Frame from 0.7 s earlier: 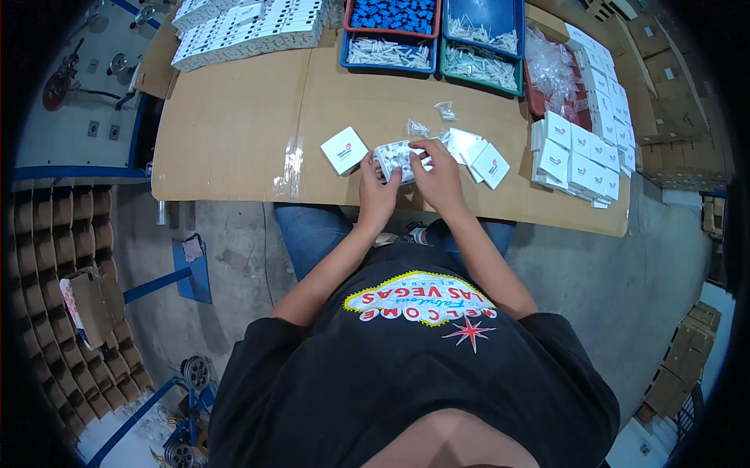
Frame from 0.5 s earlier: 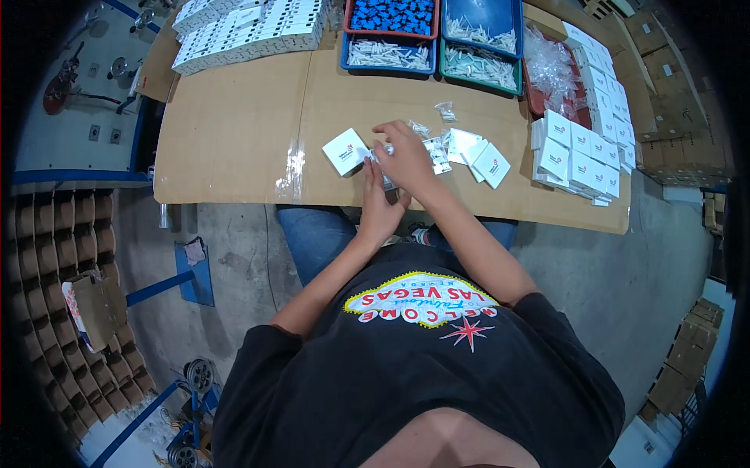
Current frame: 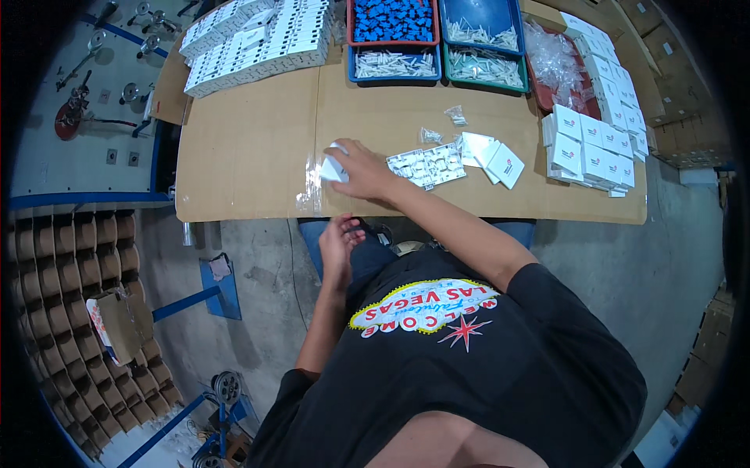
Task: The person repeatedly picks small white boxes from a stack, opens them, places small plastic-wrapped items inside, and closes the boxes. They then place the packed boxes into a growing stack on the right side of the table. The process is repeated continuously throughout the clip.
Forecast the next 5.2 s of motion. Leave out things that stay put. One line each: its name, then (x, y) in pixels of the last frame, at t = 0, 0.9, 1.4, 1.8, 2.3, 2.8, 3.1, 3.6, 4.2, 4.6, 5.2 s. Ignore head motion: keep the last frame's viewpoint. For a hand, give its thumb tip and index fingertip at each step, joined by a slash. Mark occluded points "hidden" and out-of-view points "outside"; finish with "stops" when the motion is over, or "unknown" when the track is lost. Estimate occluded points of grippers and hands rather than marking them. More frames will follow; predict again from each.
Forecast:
white compartment box base: (334, 168) (412, 211) (409, 207) (407, 211) (331, 192) (369, 198) (373, 198) (371, 197) (374, 193) (399, 191) (398, 195)
white box lid with logo: (335, 164) (421, 201) (479, 153) (491, 158) (491, 158) (491, 158) (491, 158) (491, 158) (493, 155) (451, 168) (414, 194)
small blue plastic piece: hidden hidden (420, 188) (421, 189) (437, 172) hidden hidden hidden hidden hidden hidden
small clear plastic packet: hidden hidden (415, 201) (413, 206) (392, 198) (372, 190) (381, 192) (433, 154) (432, 135) stops
left hand: (335, 216)/(353, 213) (394, 187)/(421, 187) (410, 203)/(415, 179) (413, 214)/(412, 183) (345, 193)/(328, 175) (363, 193)/(358, 175) (358, 191)/(368, 176) (351, 187)/(366, 175) (347, 180)/(373, 168) (371, 172)/(406, 166) (385, 172)/(412, 170)
right hand: (336, 185)/(334, 151) (413, 215)/(412, 186) (466, 163)/(482, 147) (412, 195)/(419, 193) (425, 179)/(425, 174) (412, 67)/(416, 54) (383, 204)/(387, 197) (437, 160)/(438, 154) (474, 167)/(492, 146) (454, 195)/(451, 156) (424, 224)/(409, 187)

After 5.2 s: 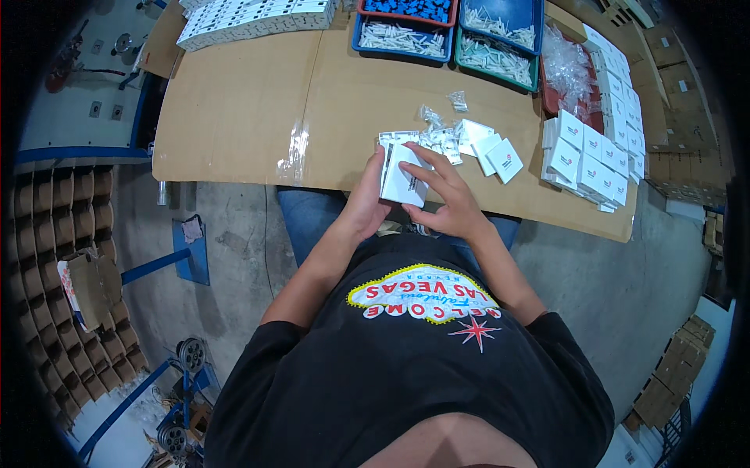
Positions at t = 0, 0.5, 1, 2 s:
left hand: (378, 148)/(405, 149) (381, 153)/(403, 156) (373, 154)/(402, 158) (388, 165)/(403, 161)

